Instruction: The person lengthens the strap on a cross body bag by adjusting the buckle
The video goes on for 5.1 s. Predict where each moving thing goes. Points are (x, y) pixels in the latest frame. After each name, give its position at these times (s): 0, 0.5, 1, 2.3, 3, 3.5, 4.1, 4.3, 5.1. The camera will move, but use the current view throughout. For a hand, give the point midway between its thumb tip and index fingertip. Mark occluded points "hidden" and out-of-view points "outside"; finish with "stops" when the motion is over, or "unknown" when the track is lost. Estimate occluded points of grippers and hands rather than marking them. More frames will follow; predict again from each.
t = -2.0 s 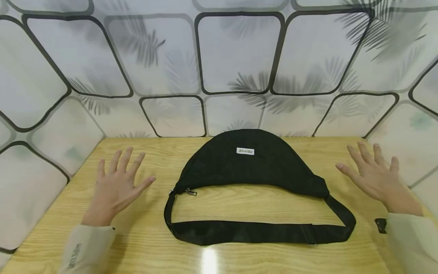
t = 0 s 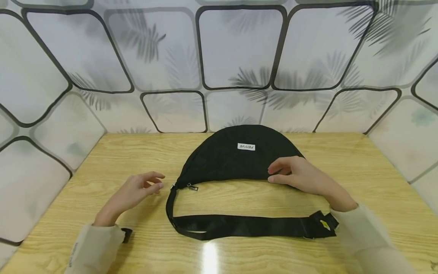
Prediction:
left hand: (165, 181) (169, 180) (172, 181) (177, 183) (182, 183) (184, 181) (179, 177) (178, 177) (180, 172)
right hand: (267, 176) (248, 183) (234, 192) (201, 216) (188, 230) (197, 215) (206, 188) (209, 183) (193, 177)

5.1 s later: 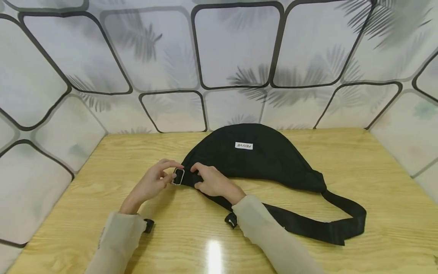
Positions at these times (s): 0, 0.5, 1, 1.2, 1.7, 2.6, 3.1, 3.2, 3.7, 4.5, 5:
left hand: (180, 172) (183, 176) (183, 177) (183, 177) (183, 177) (186, 178) (190, 181) (190, 181) (187, 178) stops

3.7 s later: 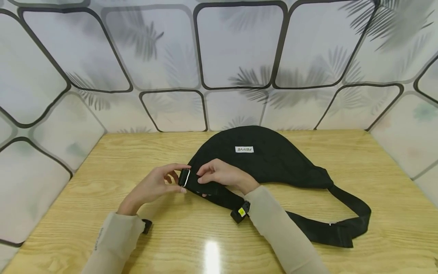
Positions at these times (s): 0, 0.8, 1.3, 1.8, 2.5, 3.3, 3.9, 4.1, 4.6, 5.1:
right hand: (197, 181) (193, 178) (197, 182) (198, 183) (198, 182) (195, 181) (205, 182) (200, 181) (201, 180) (195, 172)

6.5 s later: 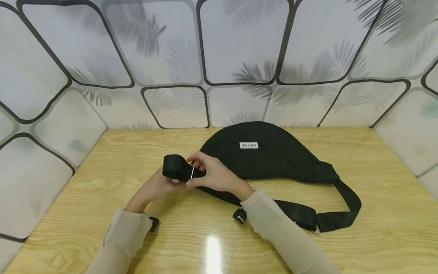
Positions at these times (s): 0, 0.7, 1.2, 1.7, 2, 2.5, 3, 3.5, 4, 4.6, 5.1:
left hand: (190, 181) (190, 179) (193, 175) (193, 173) (190, 173) (189, 173) (189, 174) (188, 174) (187, 174) (204, 172) (233, 177)
right hand: (186, 172) (188, 174) (189, 175) (195, 173) (203, 173) (215, 174) (226, 177) (237, 176) (248, 179) (241, 176) (239, 176)

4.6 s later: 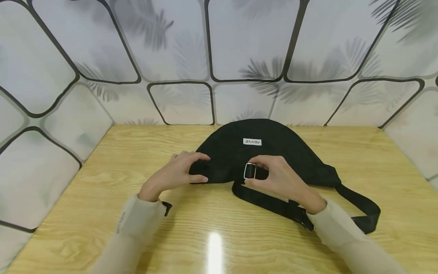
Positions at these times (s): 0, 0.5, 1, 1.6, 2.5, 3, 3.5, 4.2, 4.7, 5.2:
left hand: (209, 169) (237, 175) (246, 178) (244, 175) (249, 170) (252, 172) (252, 170) (247, 164) (247, 165) (249, 168)
right hand: (246, 174) (244, 174) (242, 175) (260, 174) (257, 169) (255, 171) (253, 169) (257, 172) (256, 168) (255, 169)

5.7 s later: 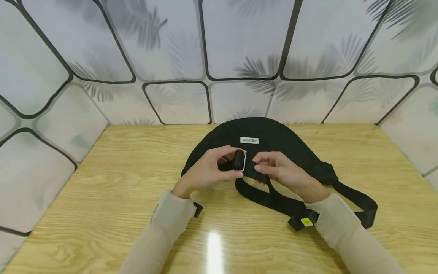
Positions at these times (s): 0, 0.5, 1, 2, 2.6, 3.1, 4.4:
left hand: (245, 164) (247, 171) (241, 166) (245, 166) (242, 165) (250, 173) (245, 166)
right hand: (253, 170) (251, 167) (253, 169) (254, 168) (255, 168) (256, 168) (242, 163)

